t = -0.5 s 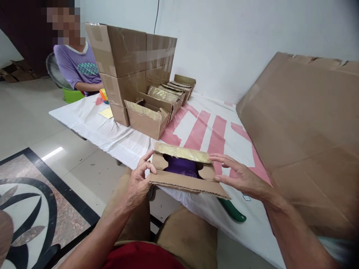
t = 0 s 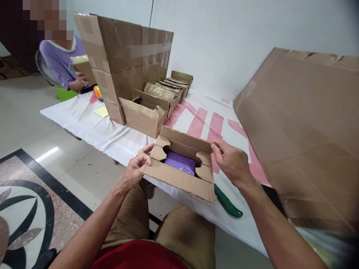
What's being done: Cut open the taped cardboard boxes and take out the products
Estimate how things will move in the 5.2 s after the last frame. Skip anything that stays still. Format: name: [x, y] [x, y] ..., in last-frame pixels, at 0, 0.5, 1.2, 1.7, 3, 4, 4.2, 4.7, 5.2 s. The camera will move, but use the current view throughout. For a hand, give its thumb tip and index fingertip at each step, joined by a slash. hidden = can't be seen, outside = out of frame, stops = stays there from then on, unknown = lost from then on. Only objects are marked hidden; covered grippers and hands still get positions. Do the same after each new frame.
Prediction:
purple tissue pack: [181, 163] [181, 163] [176, 159] [211, 134] [153, 113] [133, 125] [132, 128] [134, 128] [137, 130]
small taped cardboard box: hidden [105, 120] [105, 120] [105, 120] [105, 120] [100, 115] stops
left hand: [155, 163]/[148, 167] [155, 162]/[150, 168] [157, 161]/[152, 166] [159, 167]/[146, 133] [126, 123]/[123, 107] [112, 122]/[118, 118] [123, 136]/[129, 130] [135, 147]/[137, 134] [146, 172]/[144, 149]
right hand: [212, 146]/[208, 144] [198, 151]/[193, 154] [186, 155]/[185, 162] [230, 131]/[229, 139] [163, 113]/[174, 96] [138, 126]/[144, 119] [139, 133]/[143, 125] [137, 132]/[141, 126] [231, 177]/[232, 164]

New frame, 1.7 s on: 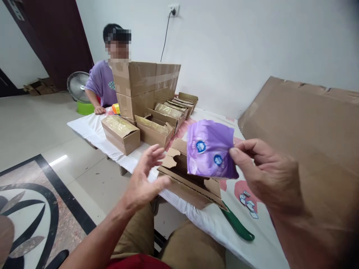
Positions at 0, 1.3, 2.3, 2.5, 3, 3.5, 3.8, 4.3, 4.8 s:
small taped cardboard box: [191, 182] [191, 182] [191, 182] [191, 182] [191, 182] [191, 182] [191, 173] [208, 166] [140, 153]
purple tissue pack: [211, 149] [168, 132] [144, 138] [143, 141] [144, 141] [147, 143] [147, 143] [147, 143] hidden
small taped cardboard box: [121, 134] [121, 134] [116, 128] stops
left hand: [170, 175]/[159, 146] [142, 137]/[139, 124] [126, 135]/[131, 131] [135, 147]/[140, 143] [144, 159]/[146, 147] [155, 183]/[153, 161] [171, 168]/[165, 154] [174, 159]/[166, 144] [119, 146]/[115, 142]
right hand: [227, 148]/[227, 155] [175, 132]/[183, 119] [148, 140]/[153, 134] [148, 145]/[152, 139] [147, 144]/[151, 140] [235, 192]/[236, 180] [208, 192]/[219, 174] [214, 193]/[236, 172] [151, 168]/[162, 150]

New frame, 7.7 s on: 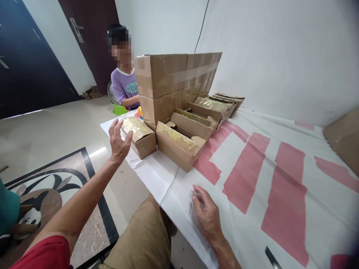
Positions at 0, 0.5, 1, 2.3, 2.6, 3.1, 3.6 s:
green utility knife: [273, 259] [273, 259] [273, 259] outside [222, 208] [211, 203] [258, 229]
small taped cardboard box: [139, 136] [140, 136] [144, 169] [227, 226] [217, 223] [214, 221] [222, 222]
left hand: [132, 132]/[123, 120] [126, 120]/[125, 123] [122, 154]/[124, 155] [186, 202]/[193, 168] [186, 204]/[193, 168] [185, 204]/[193, 170] [183, 202]/[191, 170]
right hand: [195, 196]/[191, 187] [144, 158]/[151, 143] [162, 201]/[173, 176] outside [232, 215]/[219, 202] [220, 207]/[219, 207] [252, 220]/[282, 247]

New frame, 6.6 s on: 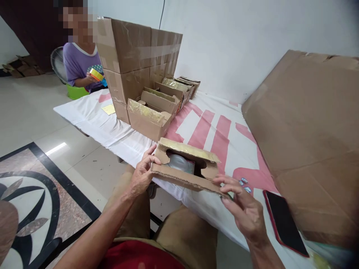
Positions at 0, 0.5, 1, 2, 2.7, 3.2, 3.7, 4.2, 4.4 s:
teal wet wipes pack: [181, 164] [181, 164] [181, 164] [186, 154] [223, 162] [275, 92] hidden [121, 120] [123, 134]
left hand: [161, 165]/[159, 165] [161, 163]/[158, 165] [163, 161]/[159, 162] [161, 159]/[160, 155] [184, 162]/[175, 114] [200, 84]/[184, 64] unknown
right hand: [223, 193]/[220, 191] [197, 170]/[189, 163] [190, 159]/[185, 154] [192, 152]/[193, 138] [237, 158]/[225, 114] [284, 133]/[336, 67] unknown

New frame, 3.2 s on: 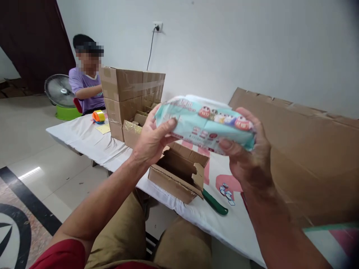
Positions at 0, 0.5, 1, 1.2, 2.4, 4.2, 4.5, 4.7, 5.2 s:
small taped cardboard box: [178, 172] [178, 172] [178, 172] [178, 172] [178, 172] hidden hidden hidden [189, 183]
teal wet wipes pack: [205, 124] [240, 34] [124, 137] [120, 149] [131, 151] [139, 146] [140, 142] [141, 140] [146, 136]
left hand: [177, 118]/[168, 104] [164, 40]/[173, 32] [114, 136]/[113, 132] [117, 149]/[115, 148] [133, 161]/[130, 158] [139, 156]/[136, 152] [140, 153]/[137, 149] [141, 150]/[138, 145] [147, 144]/[144, 140]
right hand: [217, 141]/[233, 112] [250, 72]/[278, 18] [134, 147]/[140, 129] [131, 158]/[135, 147] [193, 149]/[192, 144] unknown

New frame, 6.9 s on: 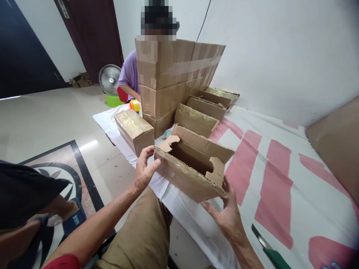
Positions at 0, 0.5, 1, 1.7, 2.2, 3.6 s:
small taped cardboard box: [192, 164] [193, 164] [200, 171] [178, 150] [173, 144] [168, 142]
small taped cardboard box: [134, 131] [134, 131] [132, 126] [128, 127] [130, 127] [119, 164]
left hand: [160, 158]/[156, 147] [170, 151]/[162, 132] [151, 138]/[154, 128] [136, 136]/[144, 129] [139, 137]/[147, 130] [90, 158]/[100, 152]
right hand: [203, 197]/[224, 175] [212, 187]/[233, 154] [216, 189]/[243, 162] [189, 158]/[213, 137] [183, 155]/[203, 135] [133, 210]/[147, 177]

